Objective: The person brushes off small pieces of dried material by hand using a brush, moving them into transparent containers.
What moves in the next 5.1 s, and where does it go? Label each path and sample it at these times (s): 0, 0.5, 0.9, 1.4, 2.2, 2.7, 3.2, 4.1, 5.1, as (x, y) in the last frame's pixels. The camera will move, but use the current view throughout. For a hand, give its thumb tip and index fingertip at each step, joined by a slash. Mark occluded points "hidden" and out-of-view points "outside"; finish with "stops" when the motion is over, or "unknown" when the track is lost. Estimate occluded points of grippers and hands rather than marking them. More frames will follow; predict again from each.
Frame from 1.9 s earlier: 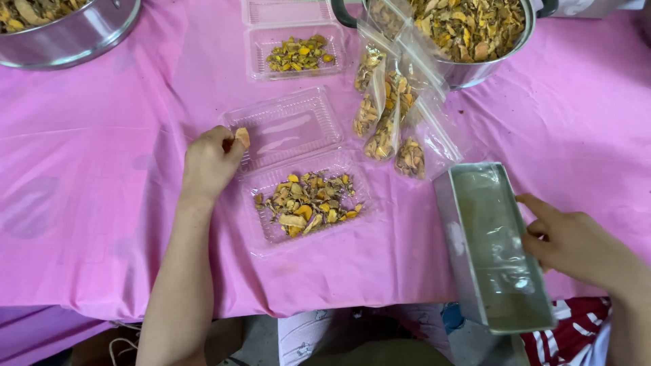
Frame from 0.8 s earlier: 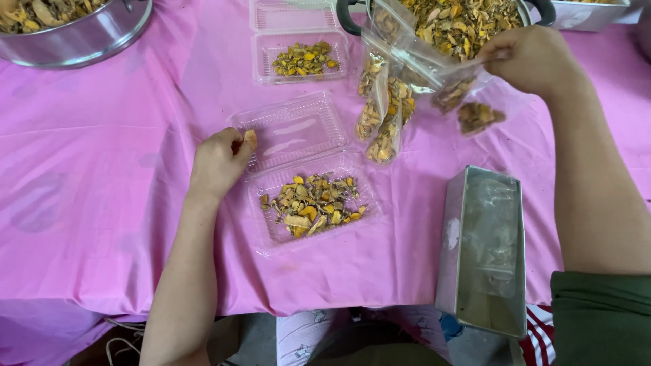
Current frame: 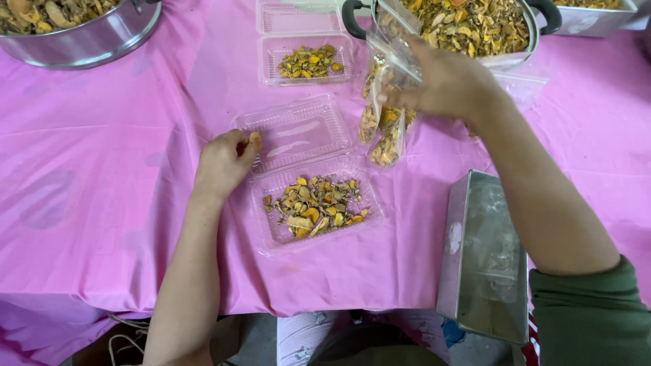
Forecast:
zip bag of dried slices: (388, 141) (388, 141) (388, 141) (388, 141) (388, 141) (388, 141) (468, 151) (478, 118) (478, 118)
zip bag of dried slices: (370, 120) (376, 110) (429, 104) (442, 124) (421, 102) (419, 101) (436, 124) (420, 105) (431, 110)
zip bag of dried slices: (402, 86) (399, 74) (432, 74) (432, 80) (427, 76) stops
left hand: (257, 138)/(243, 155) (257, 137)/(244, 154) (258, 137)/(243, 154) (258, 138)/(243, 156) (258, 139)/(243, 157) (262, 141)/(248, 157) (264, 144)/(250, 157) (268, 152)/(256, 153) (271, 153)/(258, 155)
right hand: (381, 102)/(402, 39) (417, 94)/(405, 33) (477, 73)/(458, 39) (465, 73)/(463, 60) (459, 71)/(459, 84) (428, 108)/(417, 104) (490, 127)/(471, 126) (416, 147)/(413, 129) (398, 164)/(402, 148)

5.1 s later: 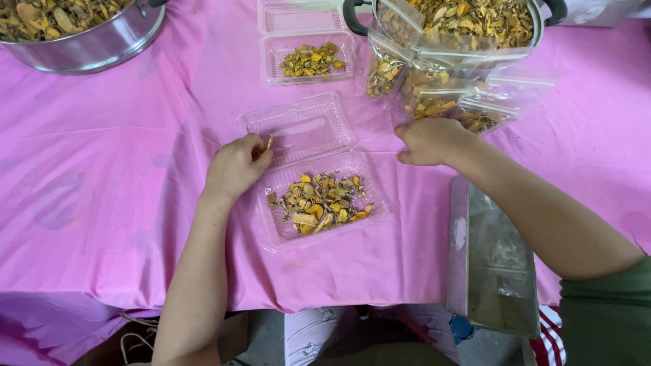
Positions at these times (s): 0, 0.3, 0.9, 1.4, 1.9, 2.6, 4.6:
rectangular metal loaf tin: (494, 258) (494, 258) (497, 247) (488, 204) (480, 196) (470, 194) (450, 196)
broad dried turmeric slice: (270, 142) (268, 140) (268, 137) (274, 141) (264, 136) (266, 137) (256, 118)
left hand: (274, 153)/(261, 155) (268, 149)/(258, 152) (271, 137)/(258, 152) (270, 146)/(262, 153) (265, 136)/(259, 143) (263, 144)/(257, 148) (239, 128)/(241, 140)
right hand: (401, 161)/(404, 145) (433, 180)/(432, 156) (519, 178)/(509, 165) (509, 130)/(498, 126) (574, 106)/(561, 102) (478, 249)/(490, 252) unknown

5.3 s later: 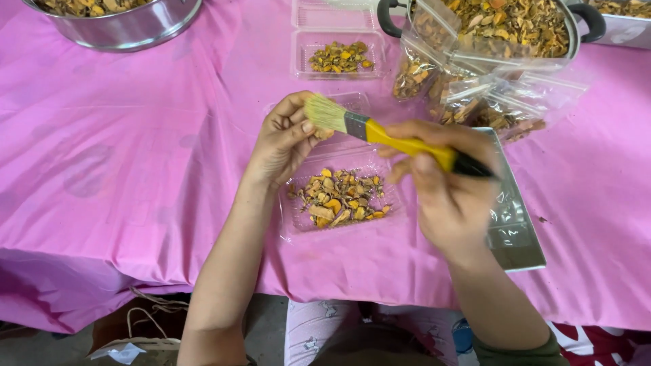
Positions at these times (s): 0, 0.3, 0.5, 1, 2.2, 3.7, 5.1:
yellow-handled paintbrush: (392, 137) (391, 141) (405, 154) (344, 137) (355, 154) (447, 95) (452, 109)
broad dried turmeric slice: (319, 126) (317, 120) (315, 113) (299, 102) (306, 110) hidden (289, 120)
left hand: (314, 125)/(314, 99) (310, 125)/(308, 102) (309, 122)/(306, 100) (294, 118)/(290, 94) (298, 118)/(294, 99) (308, 156)/(317, 160) (281, 171)/(287, 175)
right hand: (429, 159)/(438, 137) (414, 172)/(417, 157) (416, 168)/(412, 153) (373, 127)/(361, 117) (366, 134)/(343, 136) (489, 68)/(487, 61) (478, 82)/(480, 77)

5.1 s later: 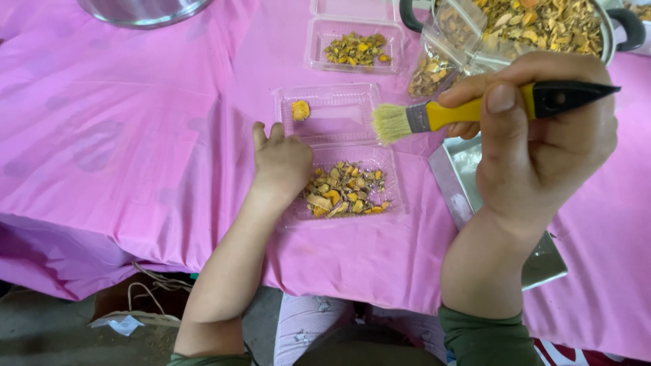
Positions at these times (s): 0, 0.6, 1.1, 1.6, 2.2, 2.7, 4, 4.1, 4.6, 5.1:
yellow-handled paintbrush: (473, 112) (363, 136) (426, 85) (422, 103) (419, 121) (444, 118) (434, 85) (405, 113) (448, 119) (450, 115)
small dried turmeric slice: hidden (307, 105) (313, 108) (318, 116) (310, 105) (316, 108) stops
small dried turmeric slice: hidden hidden hidden hidden hidden hidden (329, 131) (320, 119) (315, 110) (296, 100)
left hand: (290, 163)/(296, 168) (300, 103)/(308, 109) (304, 106)/(315, 112) (310, 109)/(316, 120) (300, 106)/(307, 104) (330, 173)/(321, 182) (323, 133)/(329, 129) (318, 134)/(324, 130) (308, 114)/(312, 114) (338, 187)/(324, 179)
right hand: (505, 84)/(507, 80) (375, 110)/(365, 105) (458, 75)/(449, 67) (455, 93)/(434, 91) (439, 87)/(422, 88) (473, 76)/(465, 81) (498, 71)/(470, 68) (463, 81)/(437, 88) (484, 82)/(460, 91) (493, 83)/(461, 88)

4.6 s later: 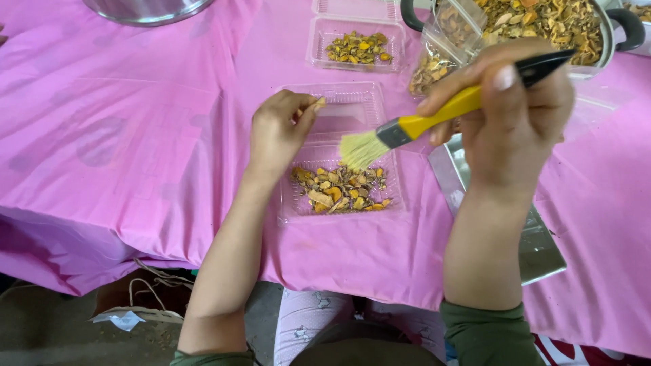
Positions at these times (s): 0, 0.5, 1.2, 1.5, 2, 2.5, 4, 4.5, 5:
yellow-handled paintbrush: (453, 108) (455, 103) (391, 110) (386, 102) (428, 102) (450, 99) (354, 132) (427, 106) (386, 146)
small dried turmeric slice: (319, 103) (303, 96) stops
long orange turmeric slice: hidden hidden hidden hidden hidden hidden (311, 102) (319, 117) (311, 116)
left hand: (312, 107)/(316, 107) (340, 181)/(327, 173) (330, 126)/(327, 132) (329, 121)/(320, 130) (323, 114)/(325, 116) (351, 147)/(354, 142) (301, 97)/(301, 84) (307, 107)/(310, 96) (301, 106)/(305, 99)
right hand: (490, 70)/(465, 81) (499, 70)/(467, 78) (410, 80)/(396, 88) (411, 88)/(390, 86) (447, 66)/(442, 69) (479, 55)/(468, 62) (343, 113)/(348, 109) (469, 104)/(422, 96) (391, 110)/(383, 112)

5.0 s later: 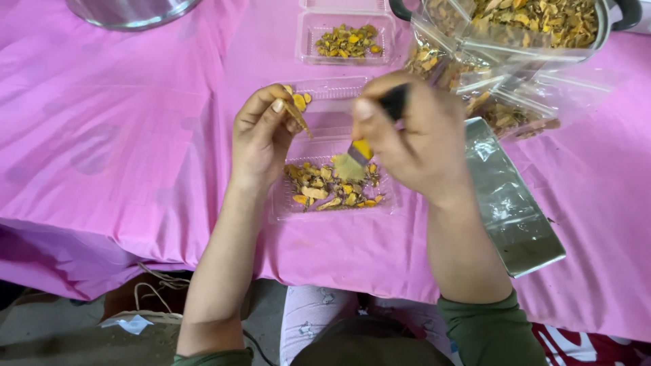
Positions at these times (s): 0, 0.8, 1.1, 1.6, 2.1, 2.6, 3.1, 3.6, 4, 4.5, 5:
yellow-handled paintbrush: (366, 142) (432, 102) (371, 109) (405, 95) (421, 94) (360, 91) (390, 99) (362, 108) (370, 144) (399, 110) (392, 121)
small dried turmeric slice: hidden (340, 139) (309, 112) (298, 110) (288, 108) (279, 106) (305, 111) hidden hidden hidden hidden
pale dried turmeric slice: hidden hidden hidden hidden hidden hidden hidden (325, 128) (315, 110) (338, 132) (314, 122)
left hand: (285, 104)/(289, 97) (331, 140)/(337, 139) (305, 115)/(309, 114) (256, 100)/(263, 95) (242, 156)/(238, 153) (281, 110)/(278, 101) (298, 156)/(296, 157) (320, 126)/(323, 129) (314, 114)/(323, 119) (335, 138)/(339, 140) (311, 125)/(311, 115)
right hand: (368, 106)/(363, 107) (454, 67)/(439, 70) (376, 105)/(355, 101) (431, 57)/(414, 60) (454, 51)/(440, 53) (369, 89)/(345, 85) (413, 67)/(402, 72) (389, 99)/(376, 90) (389, 130)/(372, 120) (431, 111)/(416, 95) (422, 131)/(408, 114)

